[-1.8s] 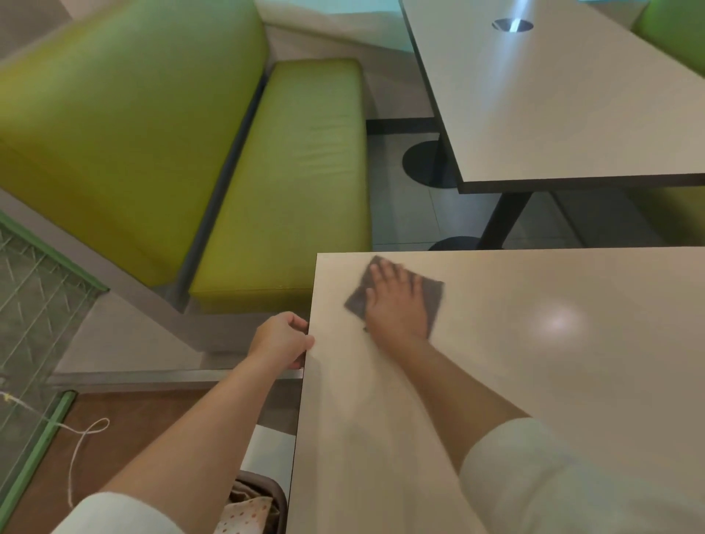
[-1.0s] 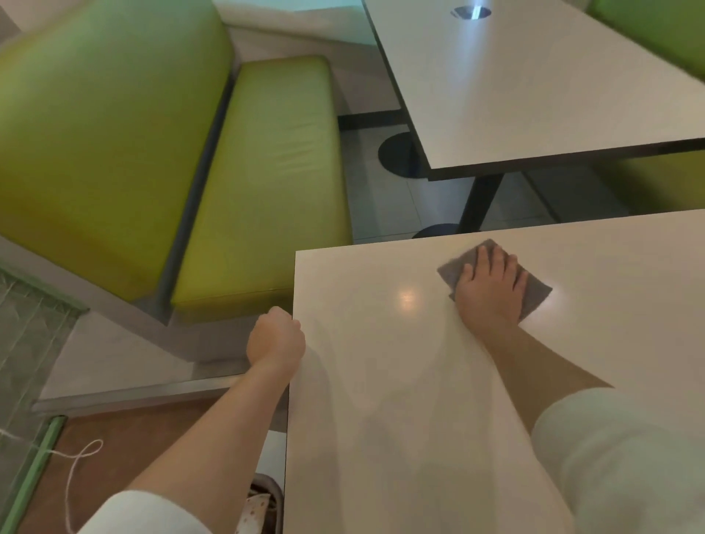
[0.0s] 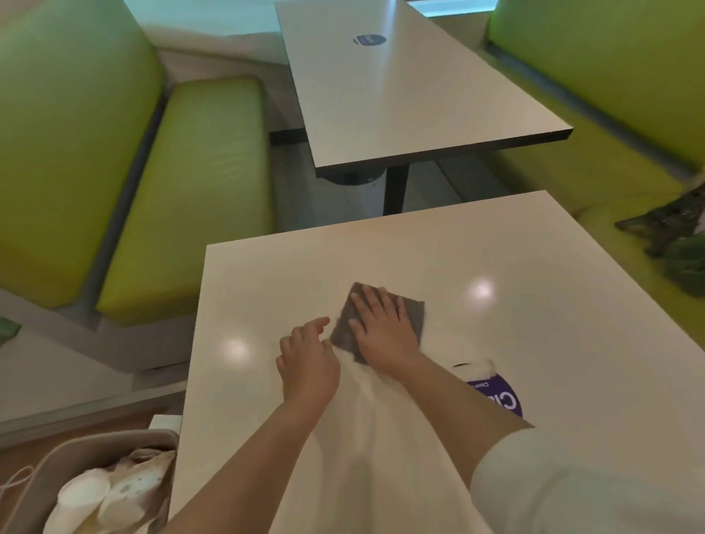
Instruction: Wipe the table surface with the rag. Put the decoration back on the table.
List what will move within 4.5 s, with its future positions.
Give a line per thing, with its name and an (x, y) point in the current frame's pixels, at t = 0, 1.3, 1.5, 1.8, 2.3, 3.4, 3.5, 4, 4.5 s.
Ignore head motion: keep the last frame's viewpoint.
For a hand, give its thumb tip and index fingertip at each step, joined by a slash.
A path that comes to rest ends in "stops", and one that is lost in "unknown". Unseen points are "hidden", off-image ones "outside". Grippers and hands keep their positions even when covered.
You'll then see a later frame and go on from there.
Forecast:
gray rag: (379, 323) (565, 367) (622, 386) (673, 399) outside outside outside outside outside
left hand: (321, 338)/(323, 315) (550, 341)/(544, 335) (616, 350)/(605, 330) (670, 353)/(665, 326) outside/(668, 336) outside outside outside outside
right hand: (355, 316)/(357, 289) (592, 366)/(599, 347) (660, 385)/(664, 356) outside outside outside outside outside outside

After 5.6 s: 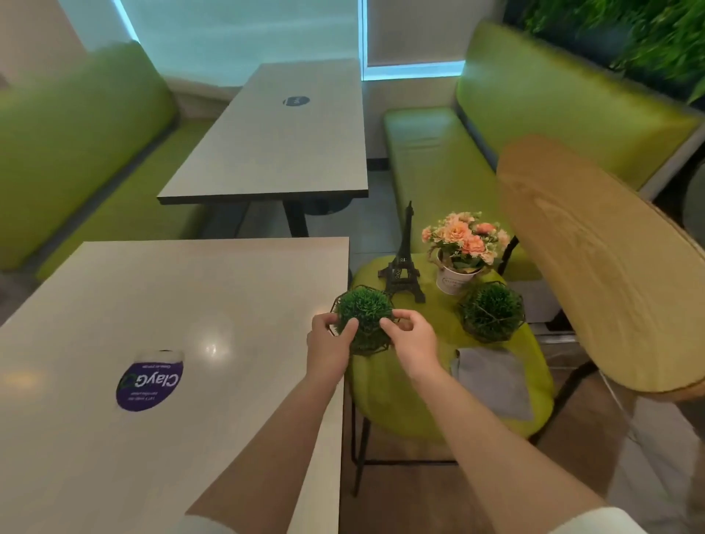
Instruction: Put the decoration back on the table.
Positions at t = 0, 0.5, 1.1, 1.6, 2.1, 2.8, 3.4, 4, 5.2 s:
green grass ball in wire frame: (363, 319) (260, 316) (174, 312) (162, 313) (163, 318) stops
green grass ball in wire frame: (491, 310) (491, 310) (491, 310) (491, 310) (491, 310) (491, 310) (491, 310) (491, 310) (299, 320)
left hand: (354, 318)/(338, 316) (237, 313)/(224, 311) (149, 310)/(141, 307) (135, 311)/(129, 308) (132, 316)/(128, 314) (215, 299)/(222, 296) (436, 316)/(433, 312) (488, 301)/(455, 294) (277, 313)/(261, 316)
right hand: (383, 317)/(391, 310) (267, 315)/(281, 309) (173, 311)/(185, 307) (159, 311)/(171, 307) (157, 314)/(173, 311) (264, 317)/(265, 318) (486, 330)/(481, 328) (512, 316)/(523, 314) (312, 315)/(315, 317)

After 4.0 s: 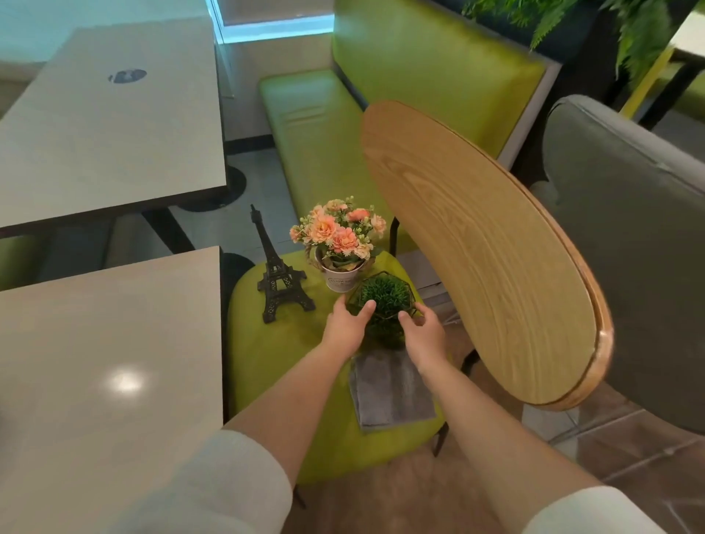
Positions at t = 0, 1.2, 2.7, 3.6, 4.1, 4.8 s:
green grass ball in wire frame: (384, 303) (155, 379) (31, 408) (7, 415) stops
left hand: (374, 299)/(343, 295) (95, 393)/(88, 393) outside outside (74, 370)/(92, 355) (277, 278)/(256, 260)
right hand: (401, 310)/(414, 302) (150, 380)/(159, 380) (30, 394)/(54, 378) (21, 398)/(53, 378) (151, 345)/(155, 347) (298, 285)/(300, 275)

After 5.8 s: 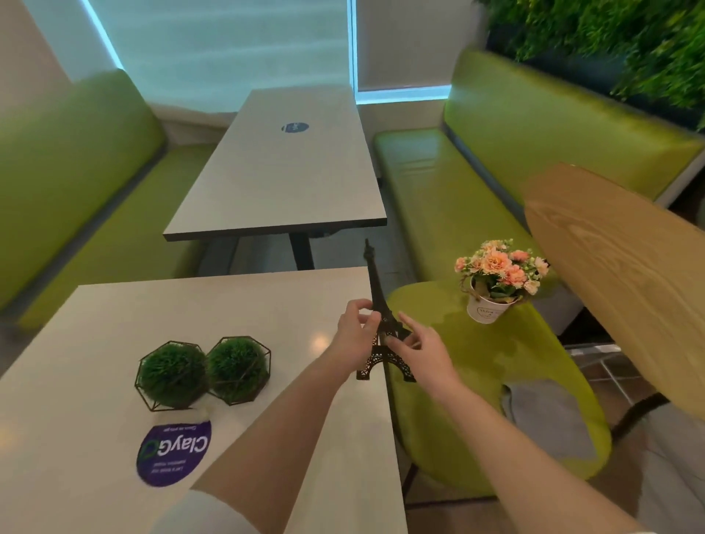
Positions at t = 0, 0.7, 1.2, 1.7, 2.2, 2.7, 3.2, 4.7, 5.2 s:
green grass ball in wire frame: (173, 375) (173, 375) (173, 375) (173, 375) (173, 375) (173, 375) (173, 375) (120, 374) (109, 367)
black Eiffel Tower model: (383, 330) (177, 369) (70, 348) (26, 366) (37, 352) (47, 354) stops
left hand: (373, 310)/(371, 302) (149, 366)/(168, 359) (35, 357)/(50, 348) outside/(8, 355) (19, 358)/(23, 340) (29, 359)/(29, 340) (28, 362)/(26, 349) (95, 387)/(90, 372) (81, 378)/(80, 365)
right hand: (385, 335)/(396, 309) (165, 371)/(176, 355) (56, 357)/(68, 336) (14, 379)/(33, 348) (32, 368)/(33, 341) (41, 368)/(45, 343) (58, 356)/(67, 342) (105, 386)/(133, 362) (90, 375)/(120, 350)

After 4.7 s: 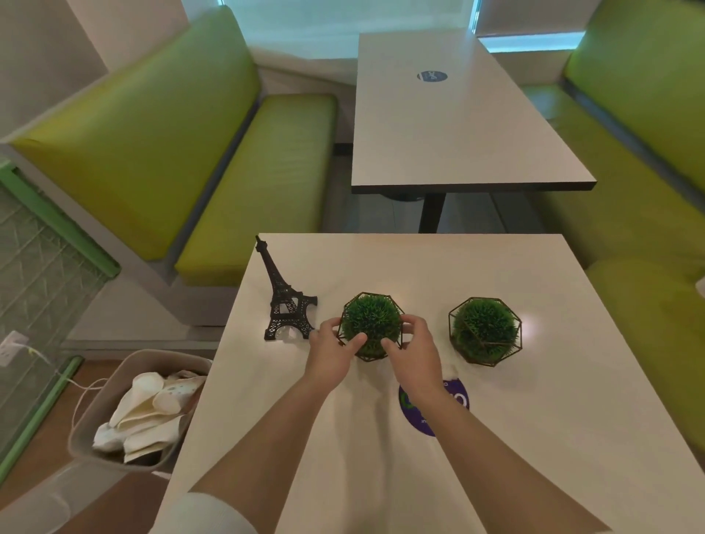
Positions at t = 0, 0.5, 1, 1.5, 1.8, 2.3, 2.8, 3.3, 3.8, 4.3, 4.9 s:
green grass ball in wire frame: (371, 325) (346, 317) (343, 314) (342, 315) (342, 315) (342, 315) (342, 315) (345, 312) stops
green grass ball in wire frame: (485, 330) (485, 330) (485, 330) (485, 330) (484, 330) (465, 322) (420, 319) (417, 318) (409, 315) stops
left hand: (365, 335)/(341, 320) (334, 326)/(315, 312) (333, 320)/(316, 312) (416, 316)/(411, 314) (477, 327)/(449, 318) (462, 324)/(434, 310) (415, 321)/(390, 309) (362, 315)/(313, 289) (366, 317)/(312, 290) (370, 312)/(312, 290) (366, 320)/(311, 304)
right hand: (385, 336)/(402, 315) (355, 323)/(370, 302) (358, 322)/(370, 306) (478, 327)/(466, 325) (514, 333)/(520, 323) (483, 324)/(497, 310) (434, 320)/(448, 305) (418, 329)/(440, 299) (414, 327)/(432, 299) (414, 323)/(438, 292) (402, 332)/(435, 291)

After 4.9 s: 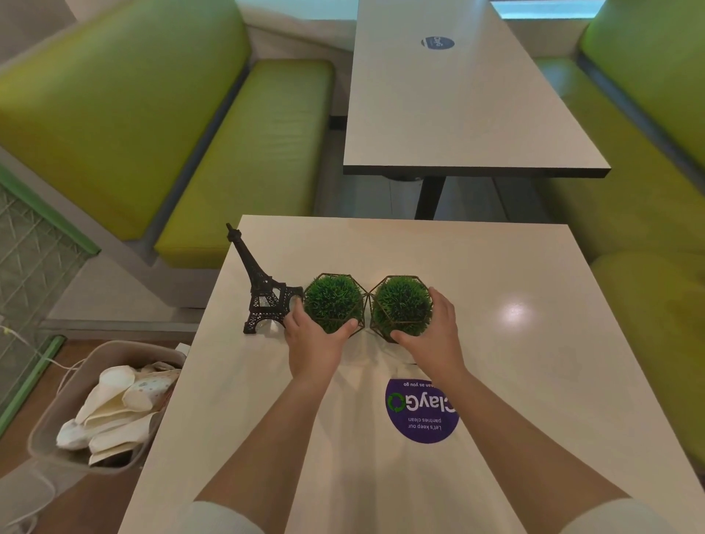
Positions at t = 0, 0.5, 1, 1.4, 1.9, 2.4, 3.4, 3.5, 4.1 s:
left hand: (353, 318)/(294, 297) (355, 316)/(295, 298) (357, 318)/(295, 300) (275, 293)/(249, 289) (250, 269)/(252, 261) (261, 273)/(264, 265) (317, 305)/(310, 295) (359, 313)/(347, 296) outside
right hand: (392, 331)/(430, 287) (390, 331)/(430, 287) (390, 331)/(432, 290) (366, 289)/(378, 274) (235, 232)/(237, 219) (241, 235)/(240, 235) (389, 288)/(386, 276) (431, 304)/(428, 282) outside

